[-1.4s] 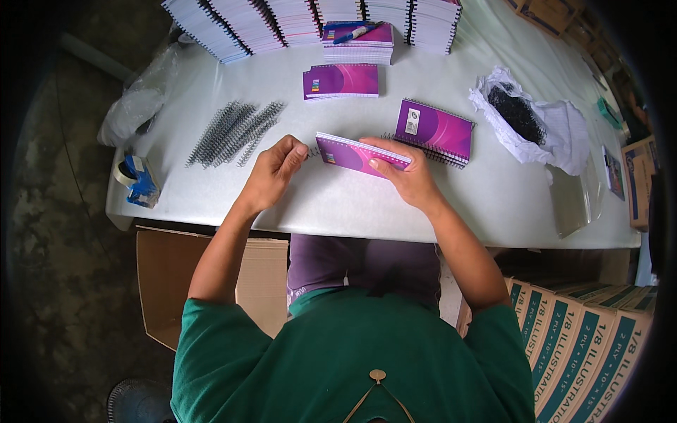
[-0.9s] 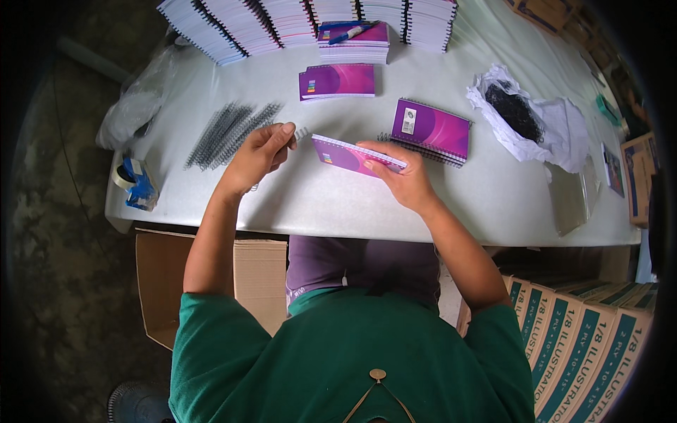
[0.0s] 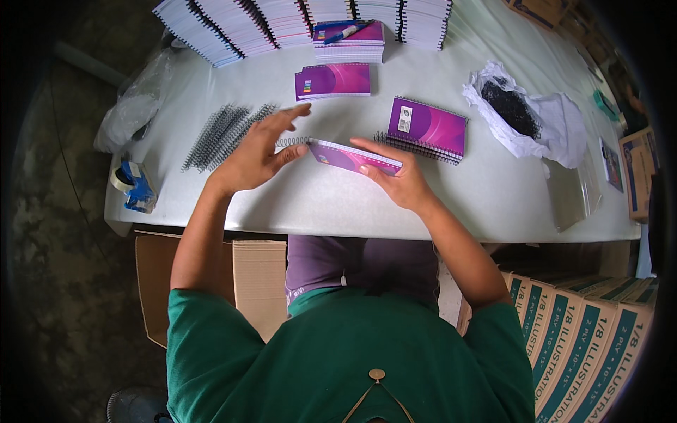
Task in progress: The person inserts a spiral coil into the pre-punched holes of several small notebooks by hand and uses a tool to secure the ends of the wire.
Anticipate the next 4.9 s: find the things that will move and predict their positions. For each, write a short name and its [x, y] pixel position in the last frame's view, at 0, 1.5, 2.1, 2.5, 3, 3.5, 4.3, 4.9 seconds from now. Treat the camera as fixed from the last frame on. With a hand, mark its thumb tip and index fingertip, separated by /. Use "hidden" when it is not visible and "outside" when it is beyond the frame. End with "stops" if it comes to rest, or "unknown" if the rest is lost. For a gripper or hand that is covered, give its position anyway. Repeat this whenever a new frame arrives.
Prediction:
purple notebook: [353, 159] [338, 222] [344, 215] [342, 211] [339, 207] [346, 198] [430, 124] [429, 122]
purple notebook: [332, 80] [332, 80] [332, 80] [332, 80] [332, 80] [332, 80] [347, 125] [357, 161]
black spiral coil: [286, 142] [274, 183] [293, 183] [306, 190] [315, 193] [351, 199] [439, 105] [436, 103]
left hand: [309, 150]/[307, 129] [332, 255]/[299, 192] [353, 260]/[327, 193] [359, 251]/[357, 204] [354, 219]/[359, 204] [354, 204]/[357, 165] [425, 144]/[410, 111] [323, 163]/[322, 146]
right hand: [362, 165]/[355, 144] [344, 222]/[325, 201] [338, 222]/[325, 197] [336, 210]/[343, 161] [337, 209]/[343, 164] [350, 202]/[354, 164] [485, 139]/[473, 122] [383, 144]/[367, 131]

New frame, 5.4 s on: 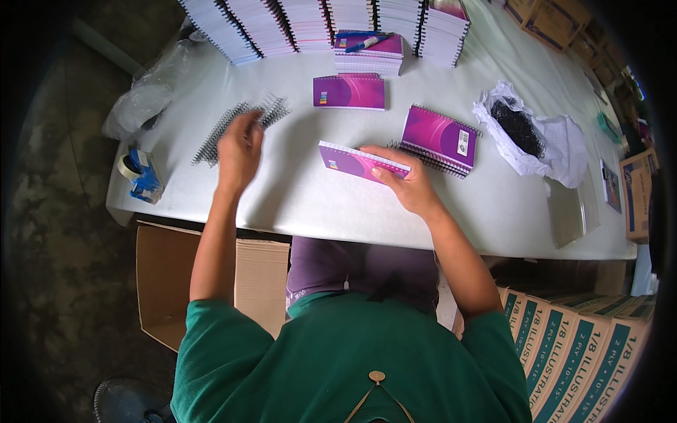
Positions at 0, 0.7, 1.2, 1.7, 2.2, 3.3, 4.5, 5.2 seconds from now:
purple notebook: [362, 164] [360, 166] [353, 177] [350, 223] [350, 221] [338, 209] [441, 129] [441, 129]
purple notebook: [349, 92] [349, 92] [349, 92] [349, 92] [349, 92] [349, 92] [346, 97] [356, 159]
black spiral coil: [254, 123] [277, 165] [307, 154] [293, 183] [290, 184] [314, 190] [434, 147] [434, 147]
left hand: [261, 127]/[259, 118] [312, 135]/[304, 153] [327, 175]/[323, 130] [337, 257]/[307, 201] [350, 263]/[330, 207] [361, 221]/[371, 197] [331, 121]/[330, 111] [251, 130]/[258, 113]
right hand: [374, 169]/[365, 149] [371, 171]/[361, 153] [366, 189]/[358, 168] [355, 220]/[344, 199] [351, 223]/[339, 204] [344, 215]/[363, 159] [407, 155]/[385, 142] [365, 163]/[354, 142]

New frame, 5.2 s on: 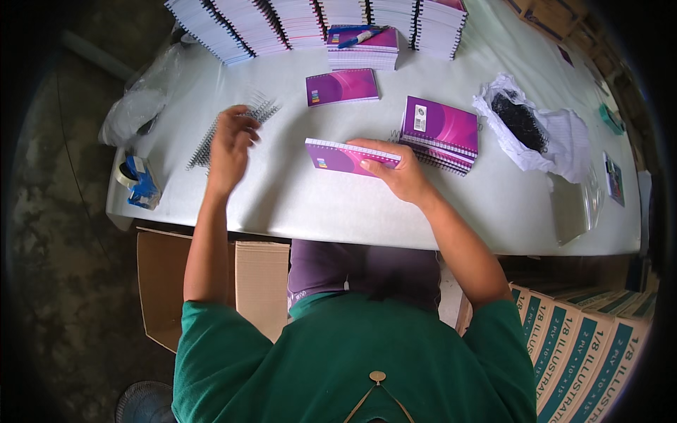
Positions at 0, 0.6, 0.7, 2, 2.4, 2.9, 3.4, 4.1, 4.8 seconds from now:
purple notebook: [351, 159] [349, 158] [350, 158] [349, 165] [344, 174] [339, 231] [348, 230] [336, 218] [367, 182]
black spiral coil: [248, 119] [297, 150] [298, 154] [284, 147] [298, 151] [266, 204] [300, 197] [315, 203] [365, 156]
left hand: [243, 133]/[249, 115] [294, 144]/[289, 170] [294, 143]/[290, 171] [308, 148]/[303, 141] [330, 181]/[306, 127] [335, 256]/[319, 230] [349, 284]/[328, 225] [355, 233]/[357, 199] [366, 177]/[338, 132]
right hand: [361, 163]/[349, 141] [360, 163]/[349, 142] [359, 163]/[348, 142] [359, 167]/[349, 149] [356, 180]/[348, 160] [350, 225]/[332, 207] [343, 229]/[333, 195] [337, 226]/[362, 166] [391, 186]/[409, 145]

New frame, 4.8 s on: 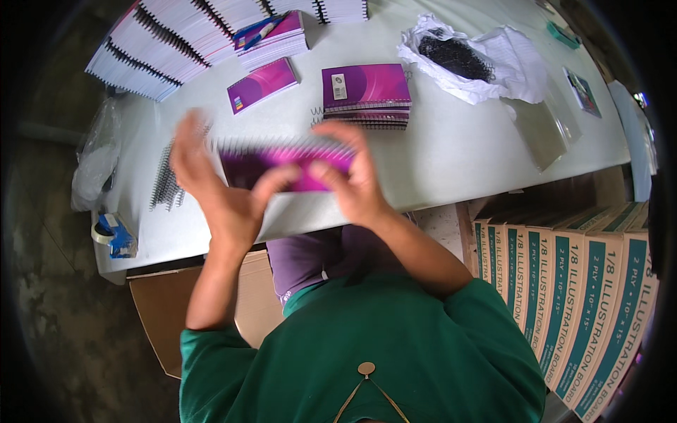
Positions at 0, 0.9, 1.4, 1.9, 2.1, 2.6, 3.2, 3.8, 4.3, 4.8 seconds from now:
purple notebook: [288, 169] [364, 94] stops
purple notebook: [262, 86] [262, 86] [252, 92] [287, 171] [313, 175] [279, 168] [288, 171] [291, 164] [292, 164] [290, 170]
black spiral coil: [280, 145] [368, 71] stops
black spiral coil: hidden hidden hidden hidden hidden hidden [178, 157] [223, 169] [221, 200] [215, 175]
white punched paper sheet: hidden hidden [267, 98] [265, 104] [264, 98] [274, 159] hidden hidden hidden hidden
left hand: [287, 165]/[244, 133] [336, 89]/[322, 94] [245, 110]/[242, 97] [243, 121]/[226, 114] [264, 117]/[238, 114] [250, 198]/[251, 172] [181, 149]/[174, 151] [229, 172]/[236, 176] [238, 169]/[242, 185] [234, 165]/[233, 167]
right hand: [318, 165]/[323, 118] [397, 82]/[407, 76] [348, 108]/[344, 97] [303, 152]/[290, 142] [330, 166]/[322, 153] [303, 166]/[303, 136] [303, 171]/[288, 156] [305, 169]/[291, 150] [305, 167]/[289, 150] [304, 172]/[286, 159]

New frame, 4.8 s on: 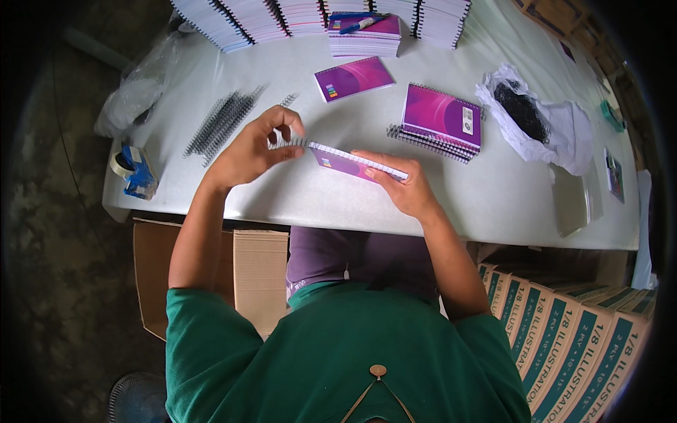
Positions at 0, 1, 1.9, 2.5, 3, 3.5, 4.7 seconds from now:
purple notebook: [357, 165] [346, 206] [348, 207] [343, 189] [362, 179] [447, 114] [444, 110]
black spiral coil: [281, 144] [274, 170] [308, 182] [315, 172] [364, 164] [438, 131] [434, 127]
left hand: [305, 141]/[301, 142] [340, 233]/[292, 172] [356, 264]/[338, 194] [357, 200]/[366, 182] [378, 170]/[372, 135] [417, 138]/[411, 105] outside
right hand: [368, 172]/[355, 153] [349, 212]/[339, 191] [334, 212]/[343, 157] [343, 195]/[370, 132] [377, 180]/[394, 138] [468, 148]/[482, 120] [464, 152]/[476, 133]

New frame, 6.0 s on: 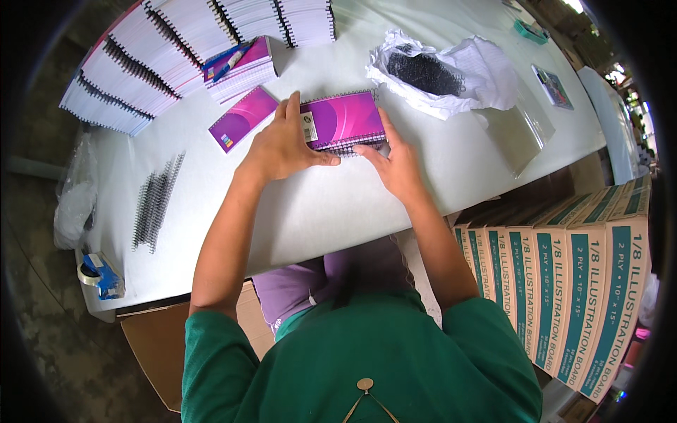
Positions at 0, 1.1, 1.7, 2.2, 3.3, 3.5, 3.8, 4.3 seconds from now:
purple notebook: [243, 118] [265, 241] [256, 190] [253, 197] [257, 201] [242, 212] [235, 221] [239, 250]
black spiral coil: [167, 199] [167, 199] [173, 179] [206, 219] [207, 210] [201, 219] [200, 224] [205, 237]
left hand: [334, 164]/[293, 93] [230, 253]/[213, 222] [178, 170]/[179, 170] [207, 217]/[207, 214] [208, 216]/[198, 206] [205, 224]/[195, 207] [199, 241]/[193, 219] [250, 268]/[192, 230]
right hand: [355, 152]/[379, 111] [286, 252]/[275, 239] [264, 191]/[248, 181] [259, 197]/[242, 182] [259, 207]/[239, 195] [254, 217]/[234, 206] [251, 228]/[232, 216] [268, 251]/[239, 235]

